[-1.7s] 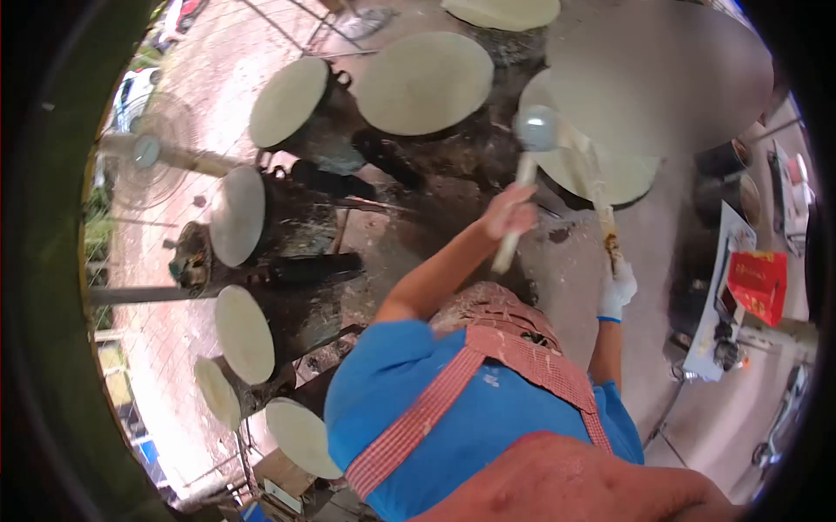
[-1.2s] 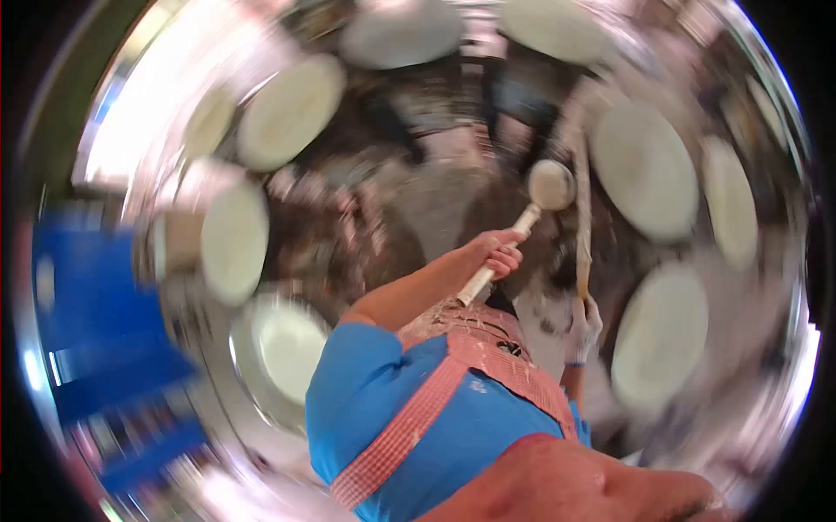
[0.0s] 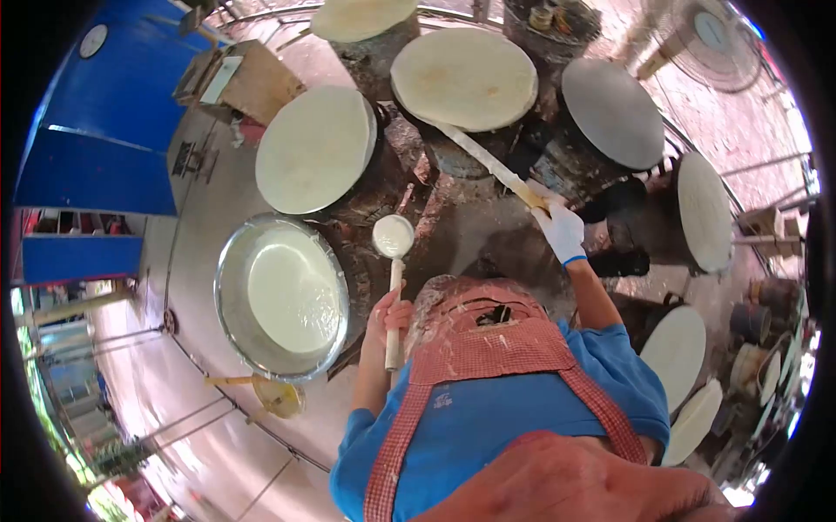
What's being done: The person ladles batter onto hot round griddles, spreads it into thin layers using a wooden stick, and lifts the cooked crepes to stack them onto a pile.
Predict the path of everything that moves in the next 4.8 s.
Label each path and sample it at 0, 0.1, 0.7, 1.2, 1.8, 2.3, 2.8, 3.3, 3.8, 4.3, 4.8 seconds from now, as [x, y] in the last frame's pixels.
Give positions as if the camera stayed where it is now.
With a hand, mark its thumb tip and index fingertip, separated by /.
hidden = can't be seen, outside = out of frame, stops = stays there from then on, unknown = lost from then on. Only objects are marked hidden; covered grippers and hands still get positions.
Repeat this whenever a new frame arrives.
metal ladle with pale handle: [396, 277] [401, 270] [379, 273] [367, 234] [362, 216] [356, 212] [317, 272] [316, 334] [204, 366] [217, 371] [333, 265]
long flat wooden stick: [490, 163] [478, 154] [407, 110] outside outside outside [308, 53] [288, 291] [242, 292] [270, 297] [419, 247]
large thin round crepe: [464, 78] [464, 78] [464, 77] outside outside [364, 11] stops
left hand: [391, 293]/[402, 283] [398, 287]/[411, 275] [376, 293]/[384, 280] [370, 253]/[373, 237] [370, 234]/[370, 218] [364, 230]/[367, 215] [328, 285]/[325, 266] [323, 332]/[323, 334] [216, 366]/[211, 363] [219, 375]/[224, 384] [335, 269]/[329, 284]
right hand: [535, 213]/[544, 208] [528, 198]/[536, 189] [477, 115]/[477, 108] outside outside [410, 11]/[410, 18] [342, 53]/[348, 47] [292, 262]/[297, 247] [289, 279]/[282, 265] [321, 280]/[327, 271] [479, 261]/[484, 252]

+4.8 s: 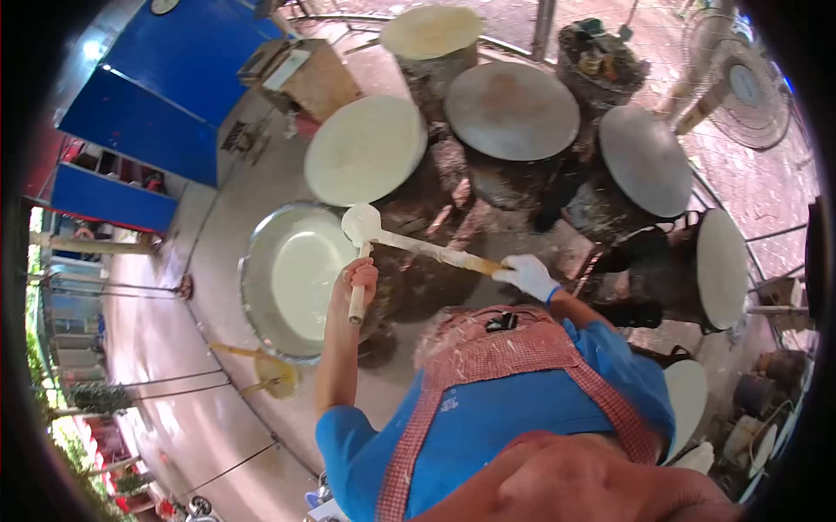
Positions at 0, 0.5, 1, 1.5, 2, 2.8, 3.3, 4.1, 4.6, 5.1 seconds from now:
metal ladle with pale handle: [363, 253] [509, 87] [483, 57] [433, 157] [434, 152] [433, 209] [431, 231] [430, 255] [399, 277] [389, 288]
long flat wooden stick: [444, 254] [578, 121] [558, 107] [531, 102] [535, 102] [537, 76] [504, 88] [510, 90] [580, 157] [543, 158]
left hand: [363, 257]/[355, 269] [523, 105]/[514, 96] [487, 84]/[483, 60] [434, 184]/[428, 161] [434, 187]/[427, 161] [453, 237]/[434, 220] [451, 253]/[435, 241] [455, 274]/[435, 265] [412, 298]/[400, 285] [401, 315]/[391, 298]
right hand: [497, 277]/[503, 271] [610, 174]/[613, 160] [574, 142]/[575, 145] [538, 129]/[539, 129] [558, 127]/[555, 125] [563, 99]/[557, 101] [550, 96]/[547, 103] [558, 106]/[550, 102] [624, 204]/[613, 202] [551, 208]/[554, 205]

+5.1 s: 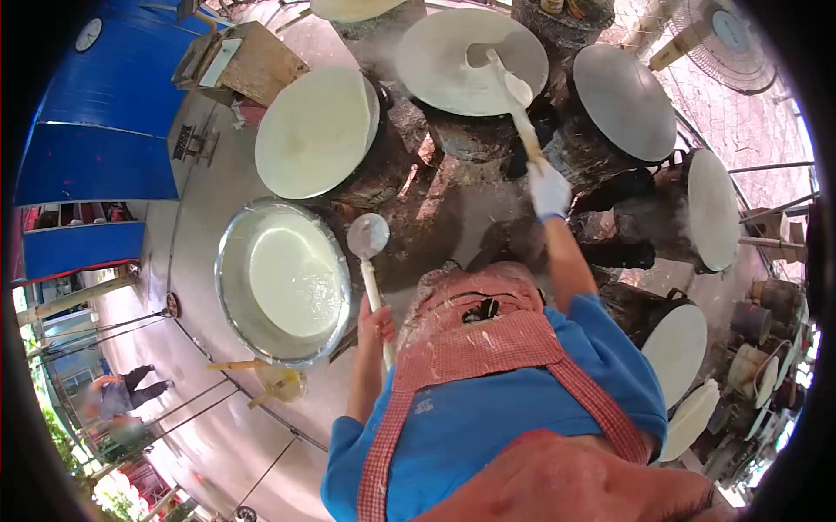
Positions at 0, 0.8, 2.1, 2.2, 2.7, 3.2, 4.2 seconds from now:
metal ladle with pale handle: [370, 281] [384, 248] [390, 226] [390, 227] [393, 184] [464, 98] [279, 175]
long flat wooden stick: [516, 111] [532, 74] [519, 81] [496, 81] [531, 69] [505, 97] [320, 138]
left hand: [389, 308]/[374, 289] [401, 278]/[393, 269] [398, 244]/[397, 256] [396, 247]/[394, 257] [393, 197]/[394, 212] [478, 97]/[473, 102] [285, 172]/[285, 184]
right hand: [532, 165]/[534, 161] [542, 117]/[544, 120] [531, 120]/[531, 112] [530, 127]/[527, 124] [559, 98]/[560, 94] [537, 136]/[541, 131] [370, 167]/[368, 157]

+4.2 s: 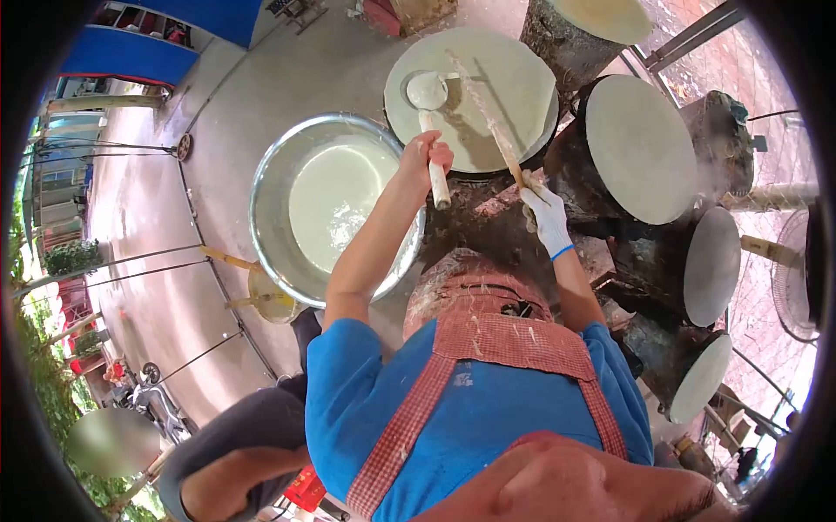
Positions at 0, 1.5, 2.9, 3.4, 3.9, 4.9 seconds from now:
metal ladle with pale handle: [430, 130] [373, 224] [313, 257] [88, 296] [346, 189] [726, 261]
long flat wooden stick: [491, 121] [420, 187] [375, 253] [202, 154] [496, 265] [715, 329]
left hand: [437, 132]/[430, 144] [370, 234]/[377, 228] [317, 263]/[318, 263] [106, 307]/[94, 283] [332, 218]/[333, 252] [717, 271]/[725, 264]
right hand: [524, 192]/[524, 177] [492, 241]/[485, 231] [419, 288]/[434, 274] [310, 234]/[327, 197] [521, 340]/[521, 325] [692, 355]/[697, 352]

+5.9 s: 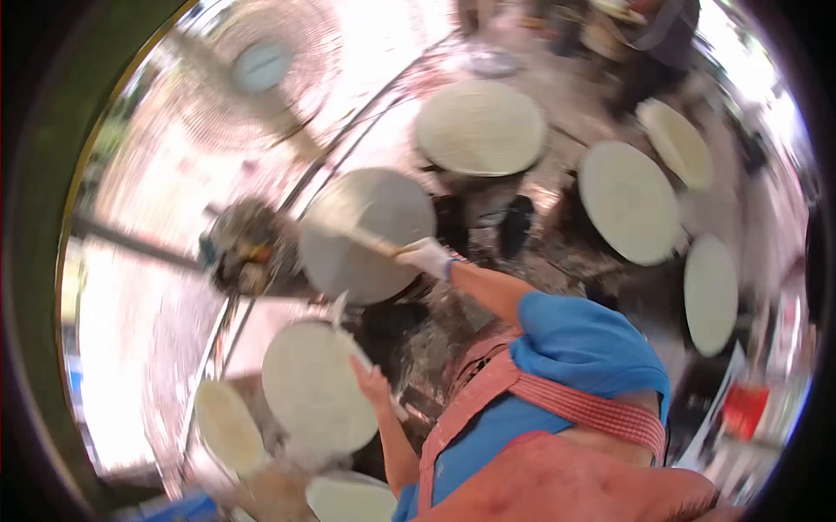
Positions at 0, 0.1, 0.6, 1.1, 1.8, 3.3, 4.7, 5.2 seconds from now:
metal ladle with pale handle: [350, 346] [352, 349] [369, 365] [388, 379] [408, 393] [441, 449] [436, 424] [442, 402]
long flat wooden stick: [362, 236] [377, 230] [377, 195] [357, 234] [333, 234] [405, 303] [427, 211] [367, 176]
left hand: [377, 368]/[352, 355] [376, 370]/[348, 355] [400, 373]/[371, 374] [423, 382]/[408, 382] [439, 388]/[429, 394] [468, 451]/[454, 449] [457, 435]/[465, 440] [463, 416]/[477, 424]
right hand: [411, 255]/[409, 252] [421, 242]/[419, 237] [420, 215]/[416, 215] [412, 214]/[408, 217] [383, 199]/[378, 202] [458, 310]/[454, 302] [458, 230]/[455, 226] [416, 190]/[417, 188]

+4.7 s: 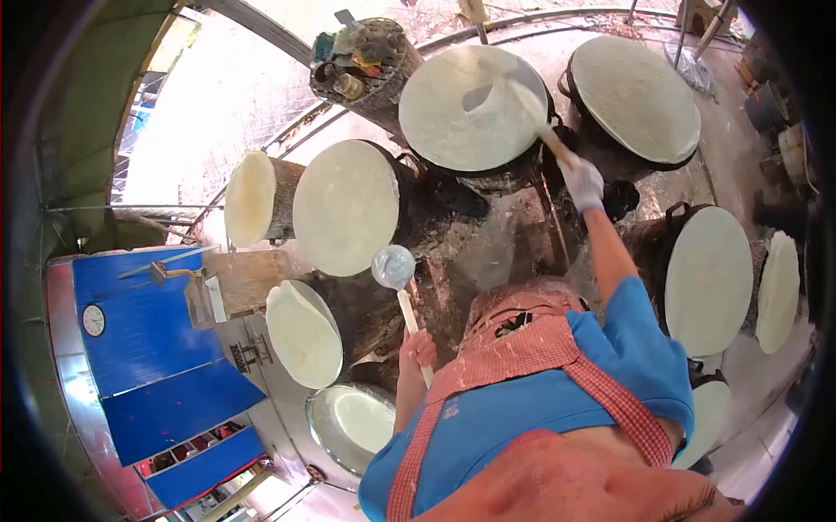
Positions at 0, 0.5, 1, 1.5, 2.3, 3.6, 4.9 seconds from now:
metal ladle with pale handle: [405, 304] [425, 290] [404, 304] [403, 270] [433, 213] [446, 385] [386, 434]
long flat wooden stick: [538, 123] [503, 58] [522, 123] [510, 114] [497, 164] [489, 227] [226, 364]
large thin round crepe: [303, 334] [303, 334] [303, 334] [303, 334] [303, 334] [303, 334] [260, 335]
left hand: [413, 326]/[415, 336] [431, 316]/[435, 331] [412, 320]/[415, 324] [406, 287]/[410, 285] [449, 225]/[448, 224] [454, 402]/[456, 387] [397, 442]/[400, 447]
right hand: [554, 160]/[555, 155] [542, 99]/[545, 99] [541, 161]/[539, 156] [548, 134]/[550, 128] [552, 209]/[552, 196] [510, 200]/[515, 197] [237, 332]/[237, 325]

